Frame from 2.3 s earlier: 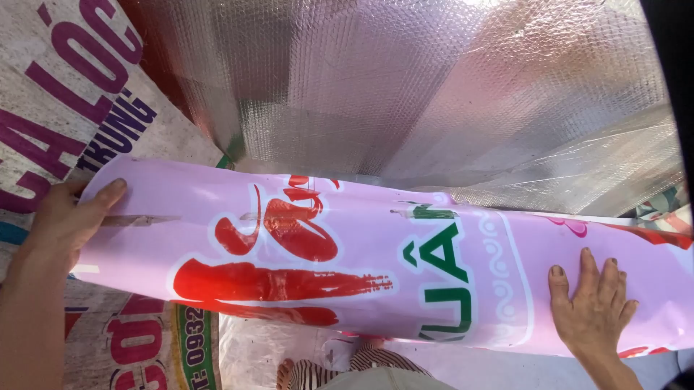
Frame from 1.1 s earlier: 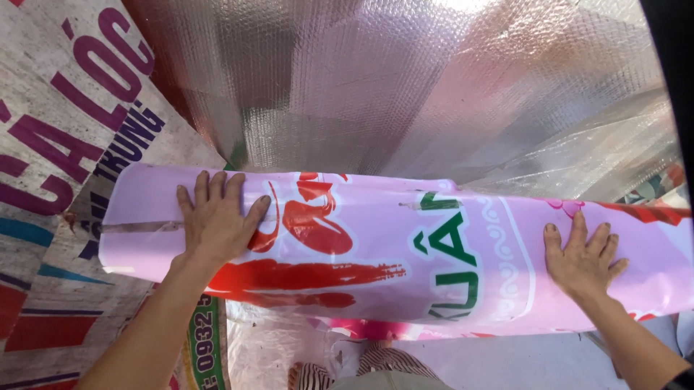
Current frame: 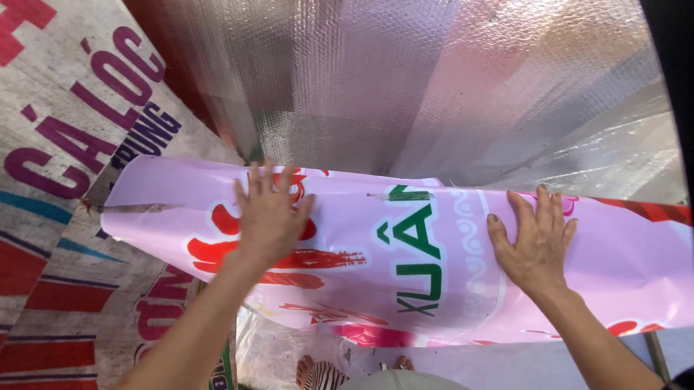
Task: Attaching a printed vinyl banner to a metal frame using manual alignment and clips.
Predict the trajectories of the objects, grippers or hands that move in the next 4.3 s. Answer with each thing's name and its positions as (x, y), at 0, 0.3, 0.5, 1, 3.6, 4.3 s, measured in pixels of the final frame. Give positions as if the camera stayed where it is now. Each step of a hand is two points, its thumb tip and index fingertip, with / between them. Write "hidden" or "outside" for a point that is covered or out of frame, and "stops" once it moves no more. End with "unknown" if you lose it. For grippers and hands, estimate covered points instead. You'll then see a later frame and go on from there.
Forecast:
pink printed vinyl banner: (401, 262) (401, 268) (402, 272) (405, 274) (412, 305) (412, 305)
left hand: (312, 198)/(289, 166) (375, 230)/(351, 195) (409, 248)/(382, 209) (444, 280)/(419, 237) outside outside
right hand: (491, 220)/(511, 197) (492, 232)/(508, 208) (478, 259)/(489, 231) (480, 293)/(482, 258) outside outside

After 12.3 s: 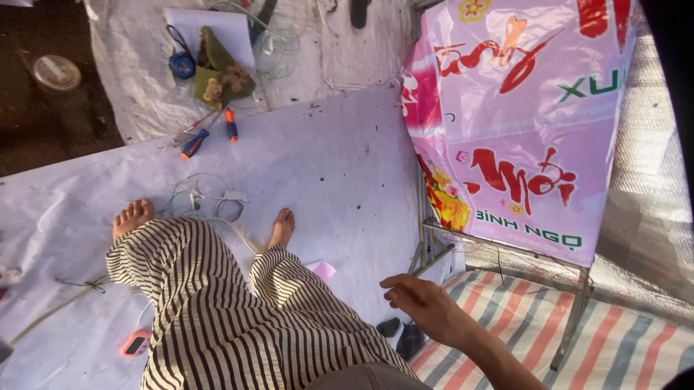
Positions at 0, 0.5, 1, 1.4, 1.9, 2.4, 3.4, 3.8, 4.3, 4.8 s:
pink printed vinyl banner: (520, 119) (520, 119) (520, 119) (520, 119) (520, 119) (520, 119) (520, 119) outside outside outside
right hand: (395, 297)/(384, 289) (407, 278)/(395, 274) (440, 262)/(426, 261) (495, 193)/(478, 189) (569, 96)/(559, 87) (632, 36)/(628, 29) outside outside outside outside

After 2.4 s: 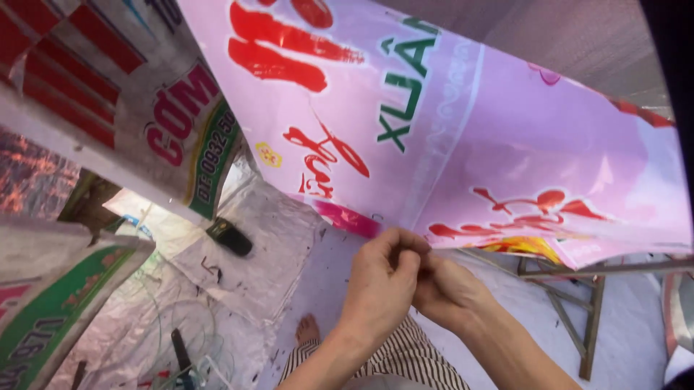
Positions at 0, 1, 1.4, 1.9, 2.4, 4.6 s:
pink printed vinyl banner: (423, 146) (423, 146) (395, 167) (398, 173) (392, 172) (400, 205)
left hand: (408, 259)/(426, 253) (227, 12)/(226, 5) outside/(219, 2) (223, 1)/(223, 4) outside (324, 45)/(310, 21)
right hand: (416, 261)/(405, 254) (385, 71)/(389, 68) (352, 61)/(372, 53) (324, 65)/(350, 47) (325, 65)/(350, 47) (602, 140)/(600, 145)

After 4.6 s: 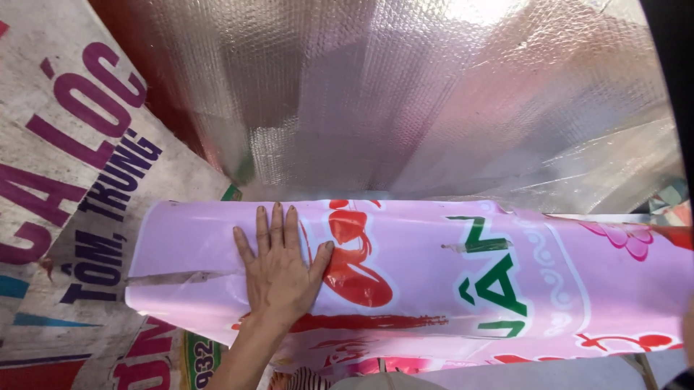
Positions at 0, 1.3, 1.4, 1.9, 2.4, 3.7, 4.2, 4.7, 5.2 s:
pink printed vinyl banner: (418, 282) (394, 274) (394, 275) (397, 268) (394, 269) (393, 275) (388, 277) (376, 273) (386, 272)
left hand: (328, 245)/(287, 211) (167, 231)/(144, 225) (158, 235)/(150, 230) (163, 250)/(156, 241) (159, 229)/(149, 227) (152, 226)/(148, 219) (160, 222)/(154, 216) (140, 216)/(135, 213) (188, 308)/(185, 305)
right hand: (675, 233)/(672, 236) (400, 249)/(397, 222) (397, 248)/(396, 222) (395, 246)/(392, 222) (398, 248)/(390, 224) (395, 255)/(395, 231) (302, 219)/(295, 196) (276, 213)/(291, 205) (274, 209)/(296, 207)

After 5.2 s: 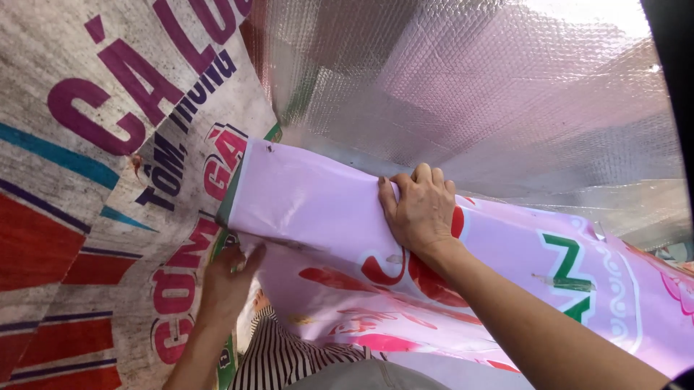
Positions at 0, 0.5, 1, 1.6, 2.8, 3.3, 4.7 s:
pink printed vinyl banner: (455, 271) (455, 271) (453, 270) (446, 265) (421, 236) (422, 235) (439, 234)
left hand: (260, 254)/(248, 249) (225, 262)/(240, 263) (233, 260)/(241, 273) (231, 232)/(232, 257) (231, 231)/(233, 239) (243, 187)/(230, 166) (261, 157)/(246, 145)
right hand: (382, 179)/(396, 182) (379, 179)/(397, 182) (385, 186)/(402, 180) (382, 186)/(399, 177) (378, 187)/(394, 167) (384, 189)/(401, 169) (384, 192)/(398, 174)

